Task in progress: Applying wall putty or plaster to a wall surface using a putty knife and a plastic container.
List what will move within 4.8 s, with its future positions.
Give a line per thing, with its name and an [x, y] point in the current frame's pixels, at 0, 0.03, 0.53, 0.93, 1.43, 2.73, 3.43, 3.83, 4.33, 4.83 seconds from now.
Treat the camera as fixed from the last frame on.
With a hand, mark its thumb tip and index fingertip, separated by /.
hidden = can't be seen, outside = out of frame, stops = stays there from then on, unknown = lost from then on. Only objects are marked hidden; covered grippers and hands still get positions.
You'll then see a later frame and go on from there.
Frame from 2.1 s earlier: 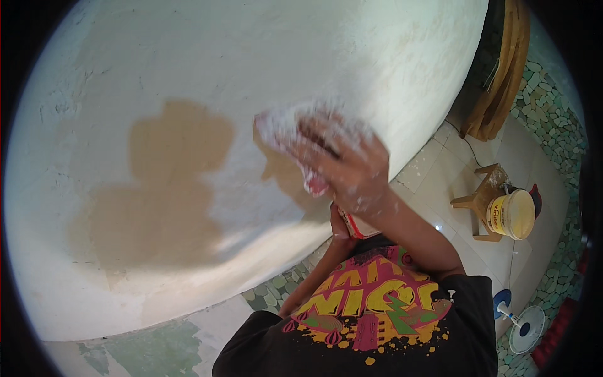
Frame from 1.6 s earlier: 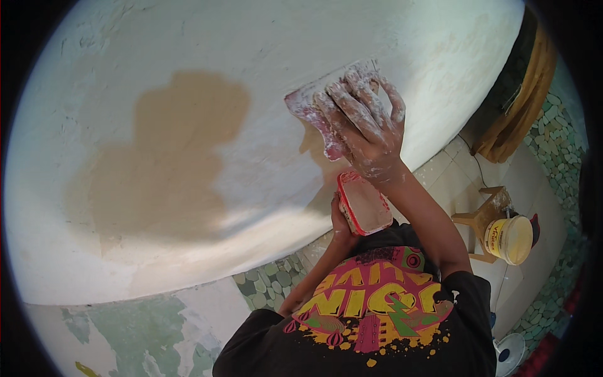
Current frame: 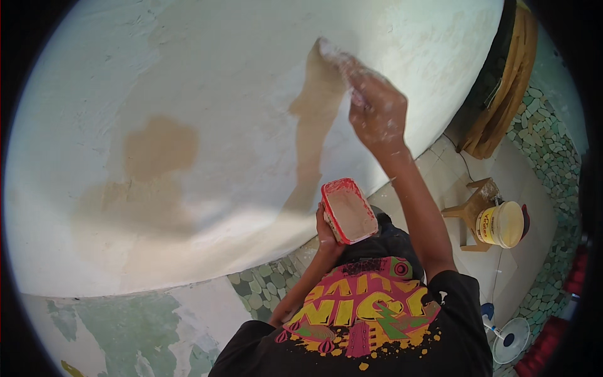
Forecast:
plaster-coated pink putty knife: [337, 64] [331, 69] [349, 65] [351, 50] [394, 43] [370, 106] [342, 78] [335, 111] [332, 133] [341, 197]
red plastic putty container: [350, 211] [348, 210] [345, 210] [339, 203] [355, 203] [367, 204] [353, 213] [349, 215] [347, 219] [324, 209]
left hand: [321, 202]/[340, 193] [320, 202]/[339, 193] [316, 203]/[333, 193] [308, 197]/[326, 187] [326, 196]/[343, 186] [343, 192]/[358, 183] [323, 204]/[343, 194] [320, 207]/[341, 196] [319, 212]/[340, 202] [298, 199]/[315, 190]
right hand: [357, 83]/[345, 54] [349, 92]/[335, 63] [341, 94]/[334, 70] [354, 77]/[335, 49] [403, 63]/[392, 37] [377, 125]/[371, 97] [341, 120]/[338, 94] [342, 141]/[332, 125] [338, 160]/[331, 147] [346, 196]/[345, 186]

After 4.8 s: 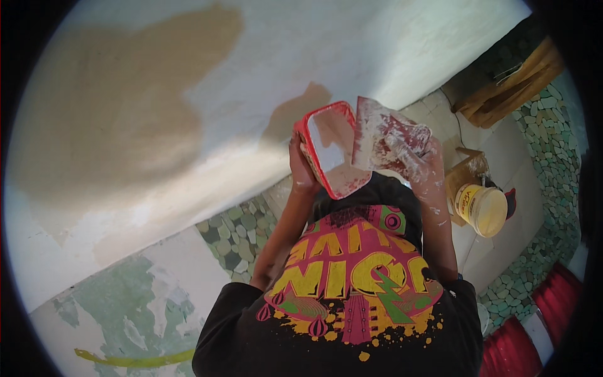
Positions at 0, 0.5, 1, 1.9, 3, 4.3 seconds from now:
plaster-coated pink putty knife: [380, 138] [357, 137] [373, 129] [378, 137] [388, 130] [387, 131]
red plastic putty container: [334, 151] [337, 143] [342, 137] [353, 139] [365, 132] [372, 134]
left hand: [291, 132]/[320, 118] [301, 128]/[321, 117] [305, 122]/[321, 112] [321, 129]/[334, 119] [337, 125]/[346, 113] [344, 125]/[352, 113]
right hand: [391, 137]/[386, 119] [365, 142]/[362, 126] [380, 137]/[378, 121] [383, 149]/[380, 132] [394, 143]/[393, 127] [391, 139]/[386, 123]

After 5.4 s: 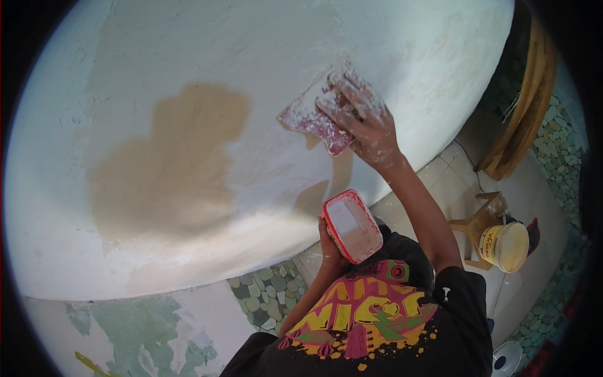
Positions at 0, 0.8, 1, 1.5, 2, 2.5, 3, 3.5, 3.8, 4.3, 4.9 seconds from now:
plaster-coated pink putty knife: [320, 108] [311, 108] [312, 111] [333, 109] [320, 182] [316, 167] [378, 111] [429, 76] [482, 93] [447, 113] [292, 173]
red plastic putty container: [352, 226] [343, 226] [342, 227] [338, 234] [335, 242] [339, 242] [363, 217] [368, 205] [404, 216] [342, 241] [273, 263]
left hand: [317, 217]/[344, 203] [310, 216]/[336, 204] [308, 218]/[334, 207] [303, 224]/[327, 213] [303, 232]/[323, 218] [311, 230]/[329, 217] [330, 206]/[352, 196] [338, 191]/[363, 181] [376, 196]/[397, 188] unknown
right hand: [334, 128]/[323, 108] [322, 125]/[317, 98] [319, 130]/[317, 101] [323, 135]/[324, 100] [315, 187]/[305, 158] [334, 191]/[321, 154] [397, 133]/[388, 102] [432, 86]/[431, 61] [483, 102]/[482, 75] [454, 130]/[450, 100] [293, 182]/[295, 154]

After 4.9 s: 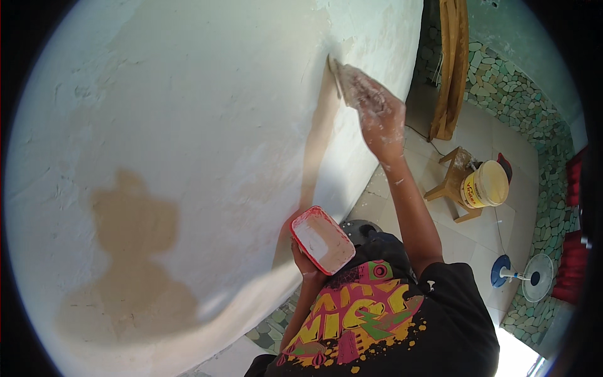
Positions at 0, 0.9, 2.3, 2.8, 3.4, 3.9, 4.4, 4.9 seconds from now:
plaster-coated pink putty knife: [356, 89] [363, 65] [416, 51] [396, 47] [368, 55] [381, 10] [385, 25] [381, 50]
red plastic putty container: [322, 240] [345, 202] [400, 150] [388, 149] [380, 179] [386, 153] [392, 148] [385, 156]
left hand: [293, 237]/[310, 222] [317, 194]/[334, 183] [378, 140]/[388, 135] [364, 141]/[376, 136] [352, 155]/[361, 149] [361, 146]/[371, 141] [368, 143]/[375, 138] [364, 150]/[369, 143]
right hand: [358, 96]/[356, 73] [363, 81]/[355, 58] [421, 63]/[413, 46] [404, 66]/[395, 48] [377, 77]/[366, 46] [389, 33]/[384, 10] [391, 46]/[383, 27] [394, 69]/[377, 47]

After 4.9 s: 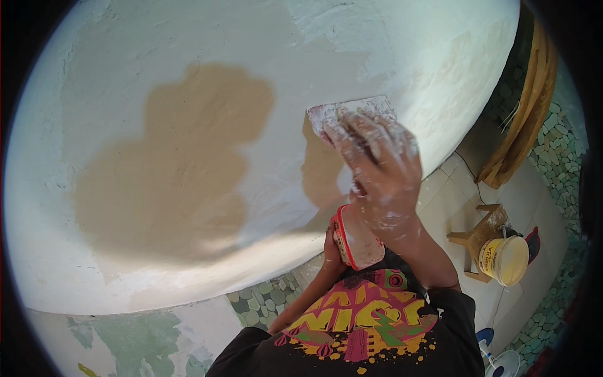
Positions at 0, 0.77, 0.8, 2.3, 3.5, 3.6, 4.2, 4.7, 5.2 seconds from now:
plaster-coated pink putty knife: [352, 124] [333, 123] [338, 122] [324, 117] [347, 76] [460, 36] [439, 45] [432, 37] [451, 28]
red plastic putty container: [358, 237] [354, 239] [353, 239] [347, 251] [364, 242] [367, 239] [379, 238] [377, 236] [375, 231]
left hand: [333, 220]/[350, 211] [325, 223]/[349, 213] [324, 224]/[349, 214] [315, 237]/[340, 223] [336, 226]/[360, 215] [340, 225]/[365, 215] [353, 223]/[375, 215] [349, 221]/[373, 212] [347, 217]/[368, 207]
right hand: [370, 163]/[336, 120] [371, 155]/[323, 109] [377, 156]/[327, 110] [379, 158]/[300, 111] [388, 135]/[351, 64] [462, 64]/[445, 9] [426, 91]/[428, 40] [418, 84]/[417, 34] [455, 81]/[448, 21]

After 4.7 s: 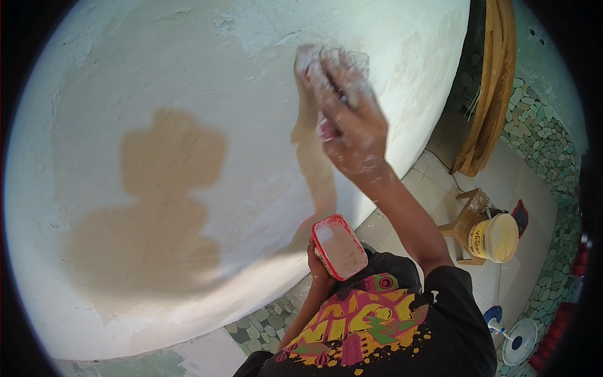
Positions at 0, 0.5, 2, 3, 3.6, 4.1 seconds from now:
plaster-coated pink putty knife: [330, 75] [340, 65] [375, 83] [323, 136] [351, 104] [277, 122]
red plastic putty container: [339, 247] [337, 243] [344, 238] [333, 240] [343, 234] [335, 249]
left hand: [311, 239]/[332, 226] [309, 235]/[327, 223] [316, 231]/[334, 219] [308, 231]/[327, 219] [318, 225]/[338, 214] [307, 230]/[322, 220]
right hand: [326, 119]/[312, 81] [353, 110]/[332, 63] [381, 126]/[364, 88] [339, 161]/[310, 144] [358, 129]/[340, 116] [281, 170]/[270, 135]

